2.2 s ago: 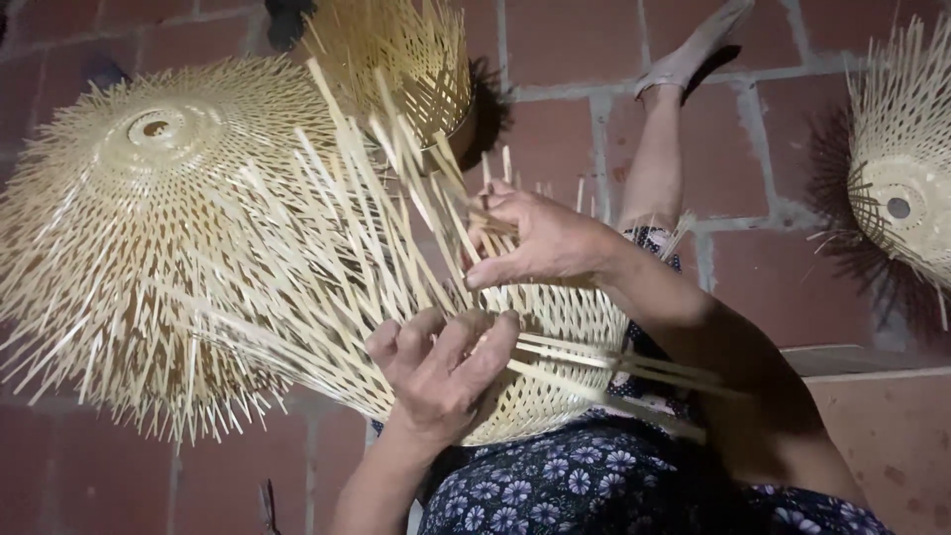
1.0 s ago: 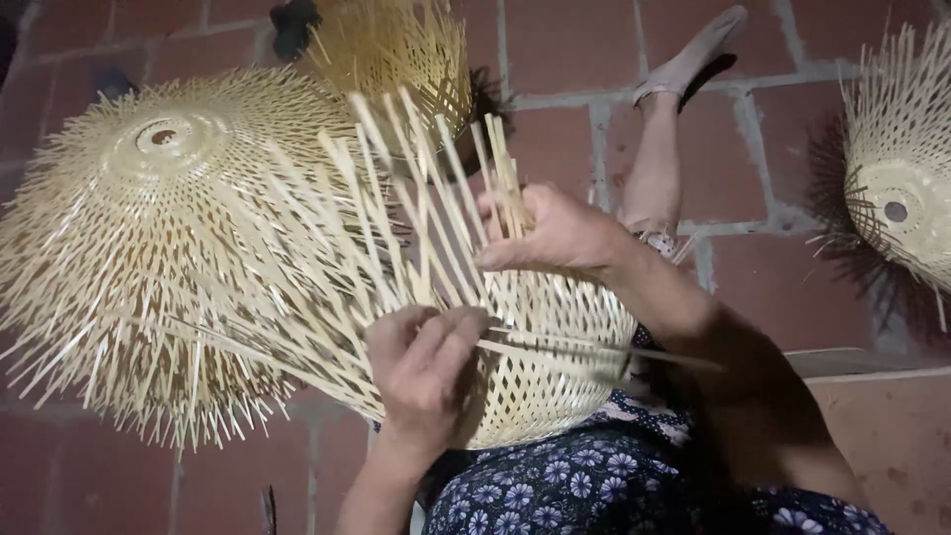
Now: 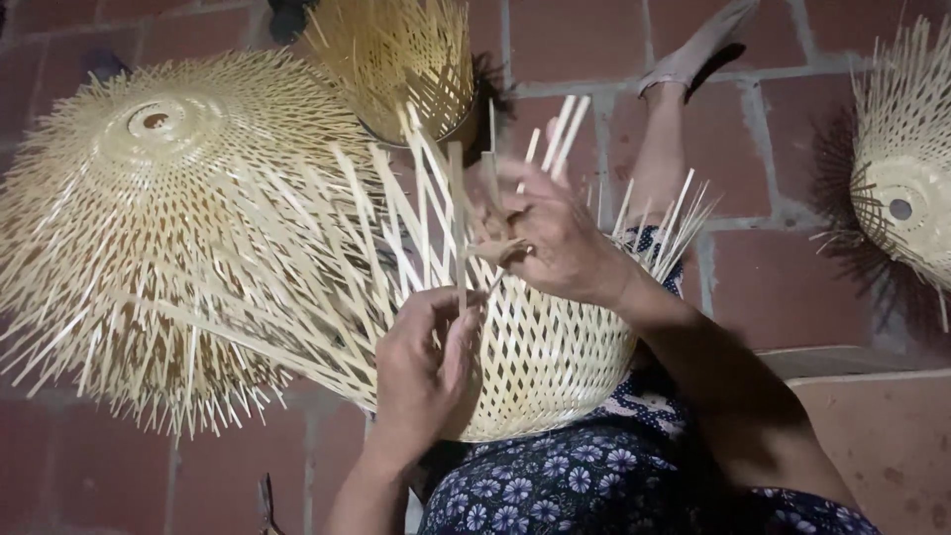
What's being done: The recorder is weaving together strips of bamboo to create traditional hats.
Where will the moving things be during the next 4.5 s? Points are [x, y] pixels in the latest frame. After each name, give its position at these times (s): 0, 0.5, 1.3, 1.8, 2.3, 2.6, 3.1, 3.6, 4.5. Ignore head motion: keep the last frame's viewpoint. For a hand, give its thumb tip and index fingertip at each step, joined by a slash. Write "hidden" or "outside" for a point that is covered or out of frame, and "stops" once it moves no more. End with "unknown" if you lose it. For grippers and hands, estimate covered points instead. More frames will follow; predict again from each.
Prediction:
partly woven bamboo hat: [498, 320] [467, 287] [471, 313] [478, 321] [496, 321] [496, 322] [500, 322] [501, 317] [477, 308]
left hand: [474, 317]/[471, 306] [430, 311]/[407, 273] [444, 305]/[405, 240] [451, 305]/[425, 258] [486, 323]/[475, 309] [505, 328]/[496, 322] [477, 313]/[466, 292] [502, 328]/[509, 319] [417, 301]/[405, 273]
right hand: [472, 255]/[489, 243] [557, 233]/[547, 237] [513, 221]/[521, 231] [489, 246]/[493, 247] [487, 244]/[465, 198] [487, 280]/[477, 240] [489, 261]/[496, 248] [475, 280]/[471, 253] [486, 250]/[493, 250]

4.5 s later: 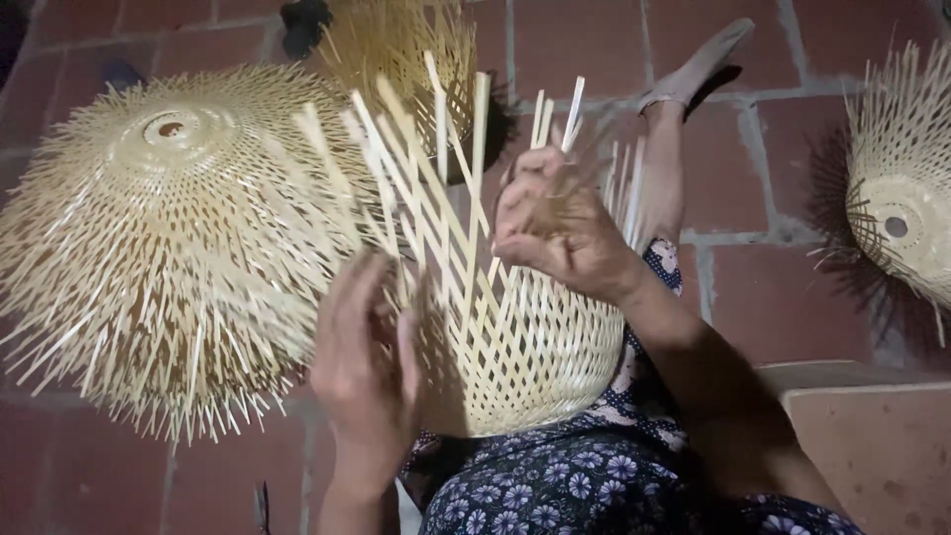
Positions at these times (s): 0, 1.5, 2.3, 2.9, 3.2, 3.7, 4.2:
partly woven bamboo hat: [483, 312] [502, 323] [504, 318] [506, 325] stops
left hand: [425, 304]/[414, 276] [496, 331]/[504, 326] [506, 332]/[504, 325] [493, 322]/[487, 318] [493, 327]/[487, 321] [518, 341]/[519, 332] [495, 328]/[475, 325]
right hand: [493, 255]/[500, 256] [494, 277]/[494, 244] [493, 277]/[516, 254] [501, 297]/[509, 282] [487, 275]/[517, 256] [485, 301]/[496, 272] [488, 292]/[505, 265]

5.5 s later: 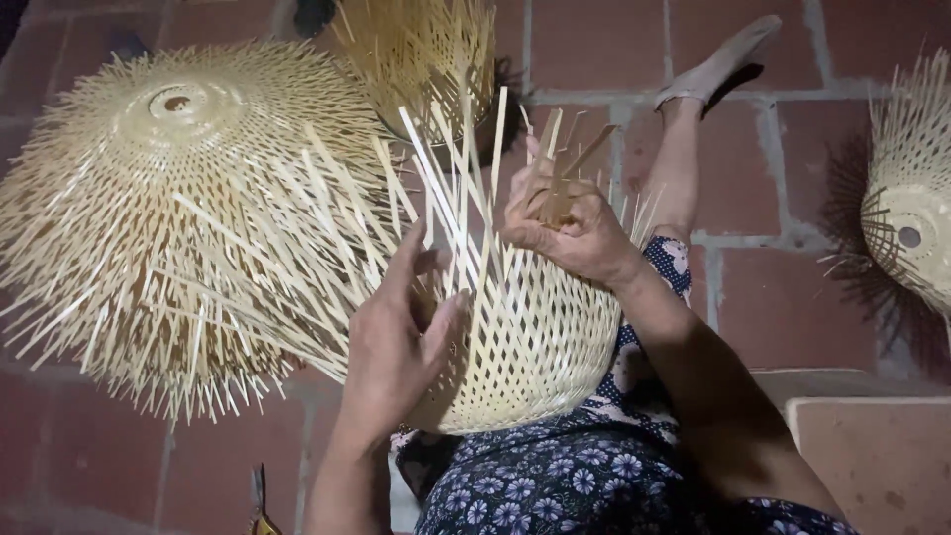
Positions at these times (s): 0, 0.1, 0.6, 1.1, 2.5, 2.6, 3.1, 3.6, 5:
partly woven bamboo hat: [487, 312] [489, 310] [492, 311] [498, 312] [506, 311] [507, 312] [507, 311] [510, 313] [512, 320]
left hand: [462, 294]/[419, 225] [469, 296]/[411, 218] [470, 300]/[443, 252] [484, 305]/[476, 287] [506, 315]/[500, 308] [514, 318]/[498, 302] [487, 296]/[475, 286] [502, 320]/[493, 300] [506, 319]/[503, 315]
right hand: [507, 240]/[517, 234] [507, 237]/[516, 233] [505, 236]/[519, 233] [503, 241]/[508, 224] [497, 260]/[498, 231] [492, 264]/[492, 232] [500, 279]/[503, 256] [488, 255]/[501, 214] [509, 296]/[509, 274]

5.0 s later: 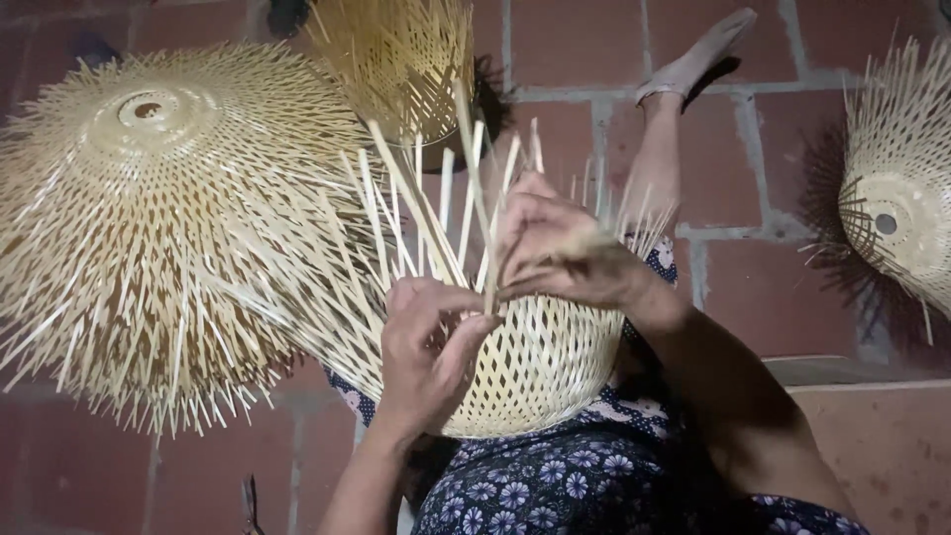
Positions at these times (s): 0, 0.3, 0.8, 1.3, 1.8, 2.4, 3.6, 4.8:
partly woven bamboo hat: [502, 324] [503, 319] [501, 316] [501, 313] [479, 311] [472, 322] [479, 324] [499, 320]
left hand: [497, 323]/[493, 319] [499, 314]/[474, 297] [495, 304]/[471, 301] [488, 326]/[485, 318] [434, 312]/[392, 248] [438, 309]/[415, 253] [450, 328]/[425, 308] [483, 330]/[471, 316]
right hand: [499, 300]/[498, 278] [502, 282]/[513, 266] [485, 261]/[493, 239] [488, 262]/[476, 199] [486, 267]/[499, 254] [488, 269]/[496, 252] [486, 270]/[497, 256] [489, 265]/[488, 232]

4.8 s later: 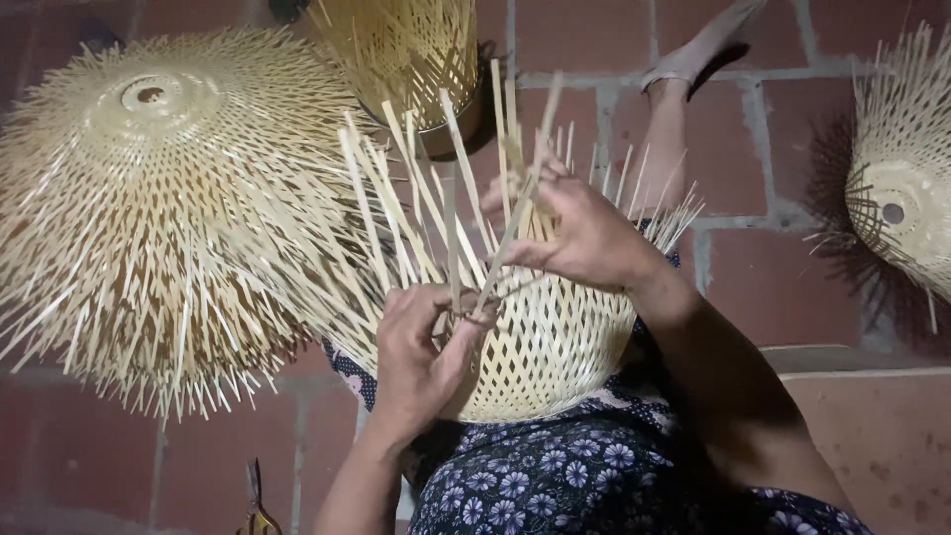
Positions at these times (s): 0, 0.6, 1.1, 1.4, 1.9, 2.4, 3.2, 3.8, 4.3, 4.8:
partly woven bamboo hat: [502, 309] [506, 304] [503, 309] [505, 308] [505, 312] [493, 303] [493, 306] [495, 310] [492, 305] [479, 304]
left hand: [486, 319]/[475, 305] [514, 322]/[512, 316] [490, 305]/[468, 287] [486, 311]/[482, 301] [490, 308]/[487, 303] [461, 314]/[464, 312] [485, 318]/[487, 303] [512, 318]/[499, 296] [486, 314]/[479, 302] [447, 305]/[441, 280]
right hand: [493, 254]/[493, 221] [481, 268]/[491, 241] [503, 274]/[503, 251] [489, 253]/[508, 232] [492, 268]/[490, 251] [490, 231]/[500, 233] [500, 234]/[492, 212] [491, 278]/[496, 262] [482, 240]/[516, 228] [484, 242]/[523, 234]

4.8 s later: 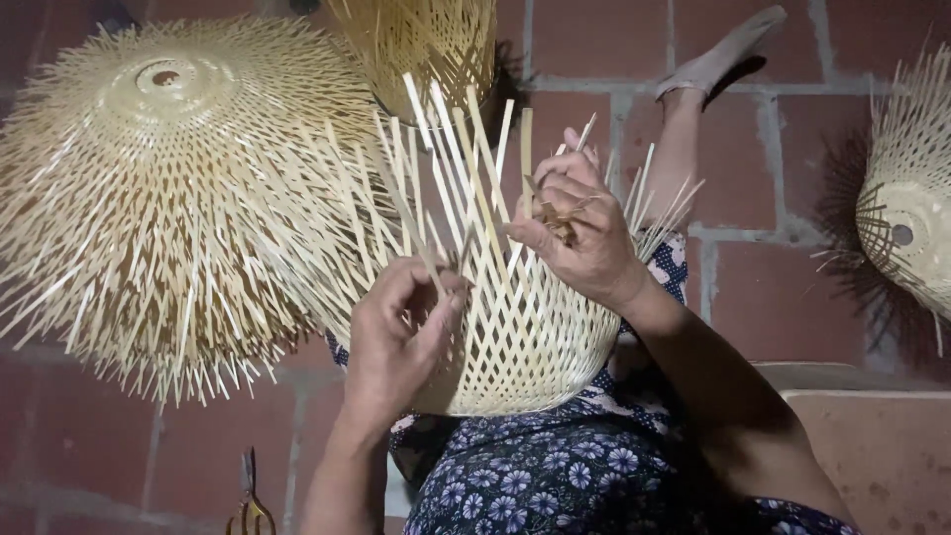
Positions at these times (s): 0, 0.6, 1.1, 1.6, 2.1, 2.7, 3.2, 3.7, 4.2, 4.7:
partly woven bamboo hat: [493, 303] [502, 303] [505, 308] [510, 308] [510, 311] [510, 309] [513, 311] [501, 300] [480, 301] [484, 294]
left hand: [461, 303]/[456, 277] [482, 304]/[457, 288] [489, 311]/[476, 306] [495, 319]/[507, 311] [494, 299]/[481, 285] [521, 314]/[510, 306] [502, 301]/[486, 293] [451, 283]/[437, 259] [426, 279]/[421, 244] [457, 281]/[451, 234]
right hand: [501, 241]/[541, 234] [500, 245]/[535, 234] [506, 237]/[500, 201] [508, 282]/[508, 255] [513, 284]/[512, 261] [506, 260]/[503, 236] [521, 274]/[520, 262] [516, 232]/[530, 232] [552, 210]/[548, 224] [577, 198]/[572, 211]

